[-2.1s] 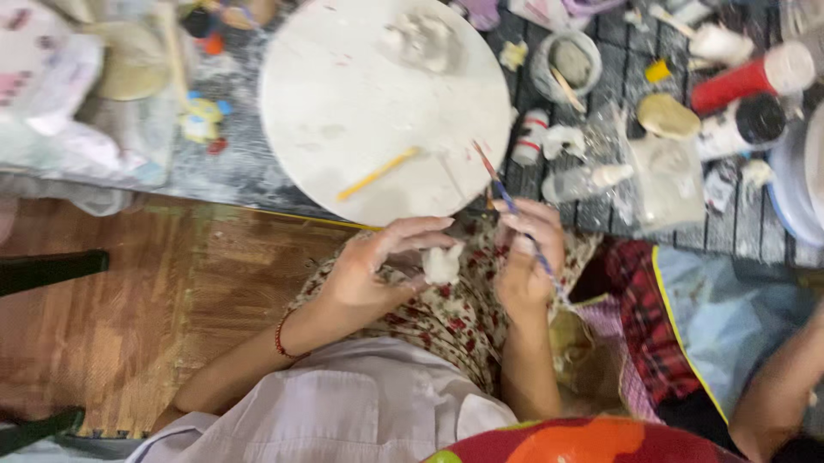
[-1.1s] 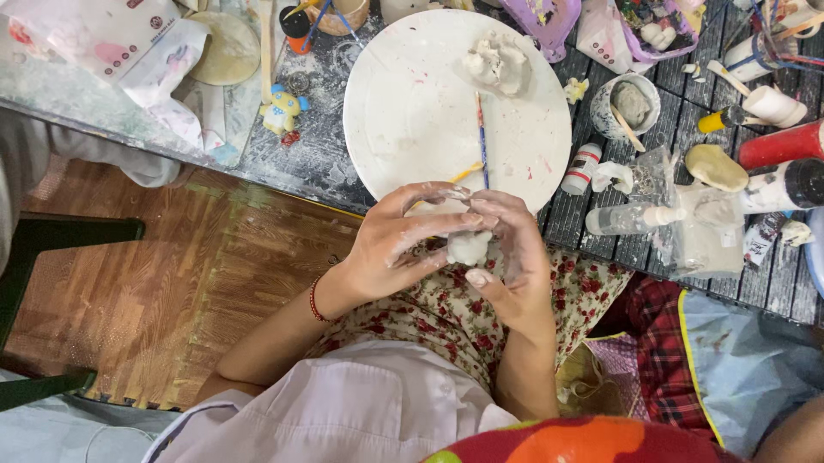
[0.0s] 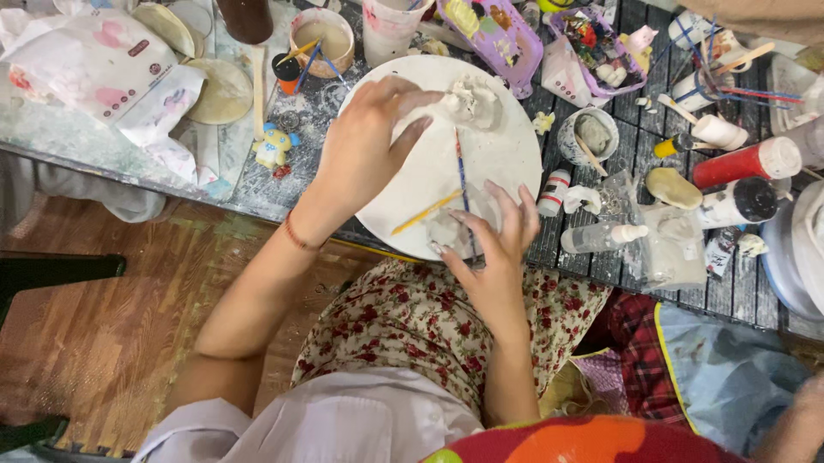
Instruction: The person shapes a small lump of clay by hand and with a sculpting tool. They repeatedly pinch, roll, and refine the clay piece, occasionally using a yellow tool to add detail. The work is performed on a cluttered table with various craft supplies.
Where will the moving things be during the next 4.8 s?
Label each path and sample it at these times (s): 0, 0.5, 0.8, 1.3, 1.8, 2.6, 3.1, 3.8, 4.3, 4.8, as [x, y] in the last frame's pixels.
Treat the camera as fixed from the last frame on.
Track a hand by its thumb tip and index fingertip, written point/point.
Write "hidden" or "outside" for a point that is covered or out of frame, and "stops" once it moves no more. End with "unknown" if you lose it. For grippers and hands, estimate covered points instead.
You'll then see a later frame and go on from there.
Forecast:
small rounded clay lump: [447, 233] outside stops
tiny pinch of clay: hidden hidden hidden hidden hidden [537, 252] [525, 286] [532, 268] [610, 371] outside
left hand: [428, 126]/[437, 99] [482, 152]/[477, 139] [490, 182]/[482, 167] [501, 194]/[493, 182] [499, 190]/[498, 178] [524, 283]/[540, 261] [513, 308]/[529, 291] [502, 297]/[516, 276] [501, 305]/[517, 283] outside
right hand: [443, 254]/[454, 221] [491, 324]/[529, 268] [537, 306]/[563, 272] [531, 207]/[543, 194] [513, 222]/[534, 197] [525, 255]/[546, 242] [528, 279]/[541, 274] [537, 270]/[545, 267] [629, 356]/[602, 348] outside

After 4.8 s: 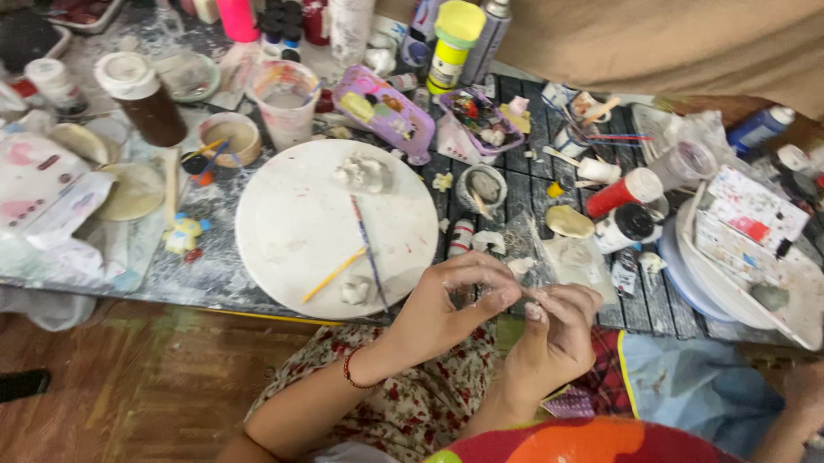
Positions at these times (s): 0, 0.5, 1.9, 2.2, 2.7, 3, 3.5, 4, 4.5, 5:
tiny pinch of clay: [527, 295] [520, 324] [491, 344] [488, 364] [479, 373] [475, 367] [474, 361] stops
left hand: [509, 299]/[515, 293] [505, 330]/[513, 322] [464, 334]/[473, 330] [467, 354]/[482, 344] [458, 368]/[469, 344] [461, 370]/[468, 356] [456, 361]/[464, 355] [456, 357]/[465, 352] stops
right hand: [522, 298]/[531, 294] [522, 329]/[530, 315] [612, 302]/[610, 284] [630, 278]/[632, 273] [747, 323]/[766, 309] unknown

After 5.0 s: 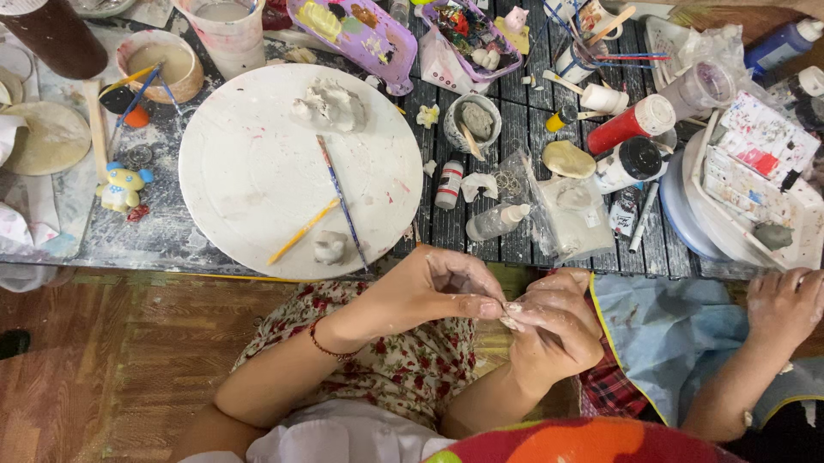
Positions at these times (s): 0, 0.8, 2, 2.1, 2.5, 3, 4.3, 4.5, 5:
tiny pinch of clay: [507, 313] [506, 322] [505, 309] [509, 309] [509, 309] [505, 313] [319, 202] [302, 202] [288, 151]
left hand: [491, 310]/[499, 304] [490, 321]/[496, 316] [482, 317]/[496, 296] [483, 321]/[501, 296] [479, 317]/[494, 302] [482, 314]/[493, 302] [325, 222]/[315, 192] [302, 221]/[293, 192] [284, 164]/[278, 146]
right hand: [496, 306]/[515, 308] [498, 316]/[517, 318] [498, 306]/[520, 304] [505, 308]/[524, 305] [505, 310]/[522, 303] [503, 314]/[516, 310] [389, 264]/[388, 253] [380, 268]/[376, 252] [384, 269]/[379, 256]

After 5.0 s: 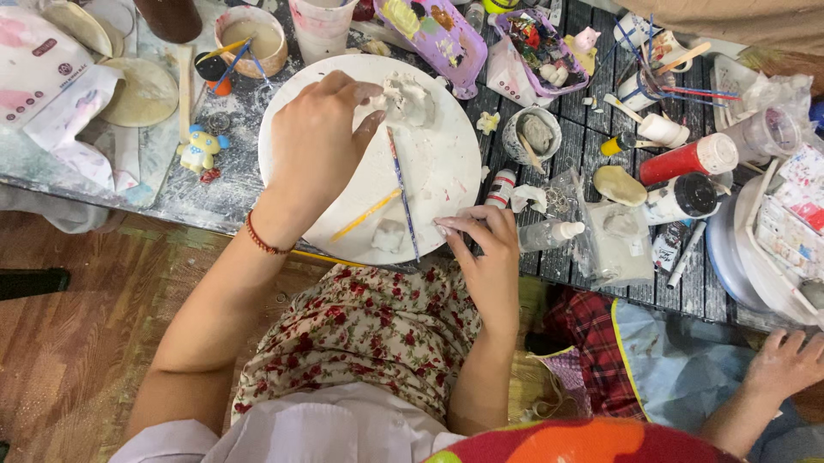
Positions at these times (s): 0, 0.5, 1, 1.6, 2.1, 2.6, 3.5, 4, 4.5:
tiny pinch of clay: [385, 103] [395, 104] [385, 94] [374, 101] [376, 104] [372, 105] [521, 274] [617, 320] [584, 320]
left hand: [379, 114]/[377, 96] [390, 116]/[390, 97] [381, 101]/[377, 90] [368, 107]/[363, 101] [372, 106]/[366, 102] [367, 112]/[364, 107] [502, 278]/[511, 271] [589, 322]/[600, 312] [571, 324]/[579, 314]
right hand: [447, 233]/[445, 219] [457, 231]/[464, 221] [450, 231]/[458, 221] [450, 237]/[456, 222] [447, 236]/[459, 212] [447, 236]/[458, 208] [513, 283]/[529, 280] [613, 320]/[611, 322] [576, 314]/[584, 320]

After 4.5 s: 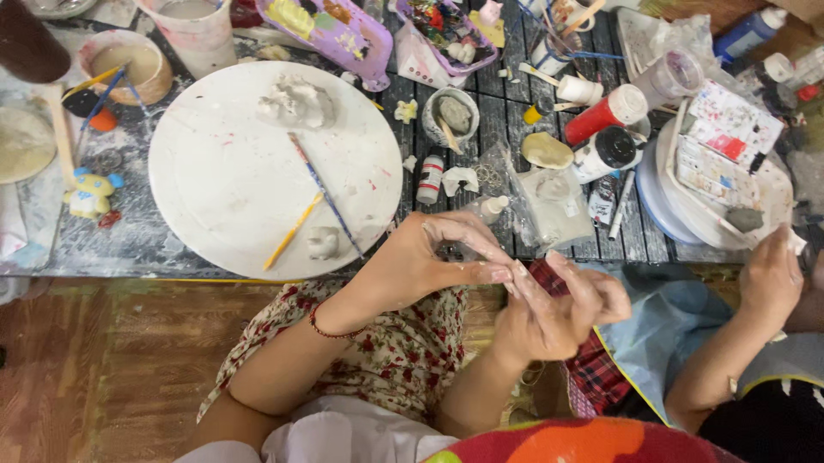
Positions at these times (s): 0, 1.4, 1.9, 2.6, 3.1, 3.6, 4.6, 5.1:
tiny pinch of clay: [512, 273] [514, 250] [499, 252] [497, 251] [507, 261] [513, 264] [494, 301] [500, 282]
left hand: [498, 278]/[506, 267] [456, 181]/[505, 194] [442, 172]/[511, 191] [482, 256]/[492, 247] [479, 260]/[490, 247] [483, 262]/[494, 249] [473, 294]/[485, 275] [475, 283]/[484, 271]
right hand: [508, 268]/[515, 272] [505, 241]/[518, 245] [495, 242]/[511, 247] [490, 254]/[509, 247] [798, 245]/[797, 237] [792, 245]/[789, 242] [732, 250]/[758, 242] [730, 250]/[759, 242]

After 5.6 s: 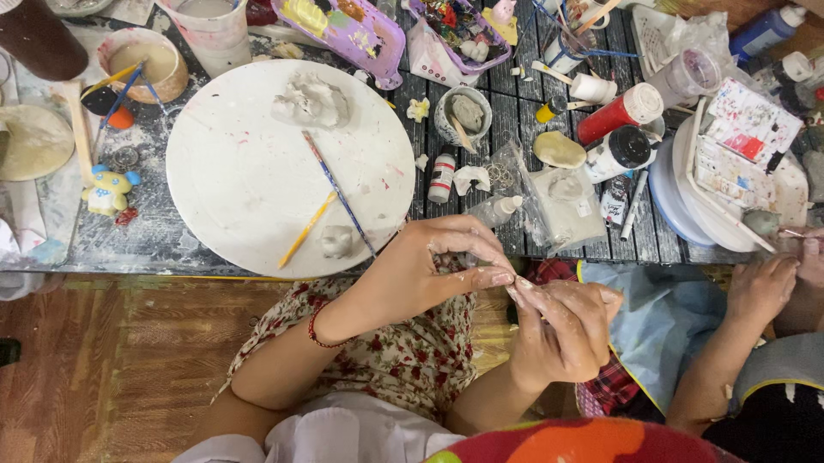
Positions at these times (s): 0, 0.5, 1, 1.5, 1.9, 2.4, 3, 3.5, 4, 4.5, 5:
tiny pinch of clay: [515, 282] [509, 283] [510, 304] [513, 313] [513, 317] [515, 291] [513, 286] [510, 290] [510, 306] [511, 309] [514, 314]
left hand: [500, 283]/[506, 270] [490, 287]/[498, 276] [495, 303]/[501, 296] [494, 310]/[497, 302] [497, 310]/[501, 302] [500, 299]/[509, 285] [496, 291]/[504, 279] [492, 292]/[503, 282] [494, 303]/[500, 297] [503, 307]/[510, 295] [504, 307]/[513, 294]
right hand: [749, 257]/[781, 249] [746, 256]/[777, 246] [749, 255]/[780, 248] [749, 254]/[791, 240] [751, 255]/[792, 242] [751, 247]/[785, 238] [752, 255]/[791, 245] [747, 240]/[762, 230] [730, 233]/[726, 229] [732, 245]/[737, 246] [740, 240]/[749, 225]

